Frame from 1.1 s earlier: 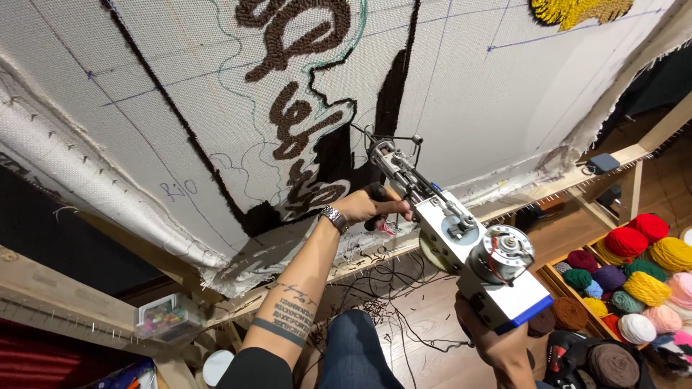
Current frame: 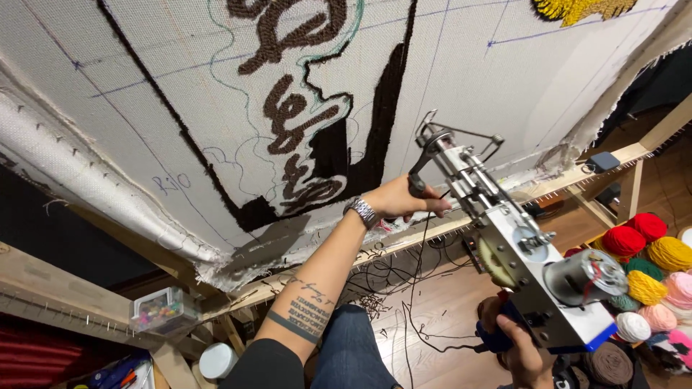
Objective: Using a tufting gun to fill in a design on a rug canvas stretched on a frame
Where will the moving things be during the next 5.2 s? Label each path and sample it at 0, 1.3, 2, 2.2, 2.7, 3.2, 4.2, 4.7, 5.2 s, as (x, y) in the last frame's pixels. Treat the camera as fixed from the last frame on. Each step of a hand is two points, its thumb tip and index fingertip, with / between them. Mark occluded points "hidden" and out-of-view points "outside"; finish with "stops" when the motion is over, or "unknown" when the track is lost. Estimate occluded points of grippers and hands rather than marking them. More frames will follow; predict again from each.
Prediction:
tufting gun: (517, 246) (428, 244) (387, 230) (397, 230) (389, 232) (391, 236) (394, 232) stops
left hand: (447, 207)/(446, 211) (386, 233)/(386, 235) (337, 197)/(314, 204) (335, 195)/(318, 205) (327, 195)/(315, 205) (326, 197)/(314, 205) (325, 193)/(313, 202) (328, 186)/(310, 196) (325, 183)/(312, 194)
right hand: (502, 316)/(508, 298) (437, 304)/(444, 302) (387, 285)/(394, 269) (389, 280)/(394, 280) (387, 287)/(399, 273) (388, 292)/(395, 282) (392, 289)/(401, 276) (391, 289)/(399, 278) (390, 287)/(399, 272)

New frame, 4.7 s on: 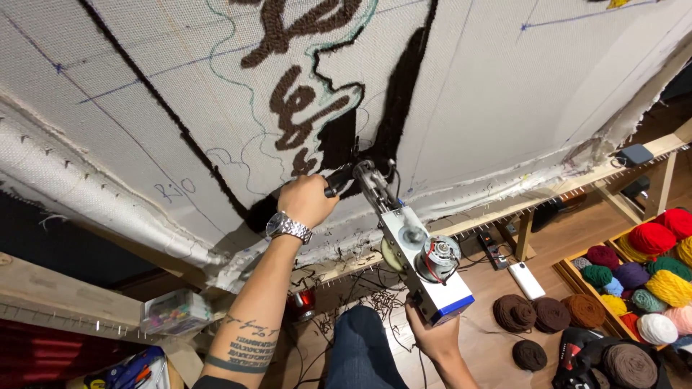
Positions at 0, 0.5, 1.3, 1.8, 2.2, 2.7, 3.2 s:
tufting gun: (412, 244) (413, 242) (414, 234) (415, 230) (416, 225) (420, 218) (422, 209)
left hand: (339, 194)/(320, 207) (336, 192)/(322, 204) (340, 185)/(320, 184) (340, 182)/(320, 188) (336, 178)/(320, 176) (332, 172)/(315, 185) (334, 164)/(316, 179)
right hand: (408, 306)/(416, 293) (407, 304)/(417, 288) (408, 300)/(417, 284) (408, 300)/(420, 283) (412, 297)/(422, 280) (414, 294)/(423, 275) (417, 290)/(427, 272)

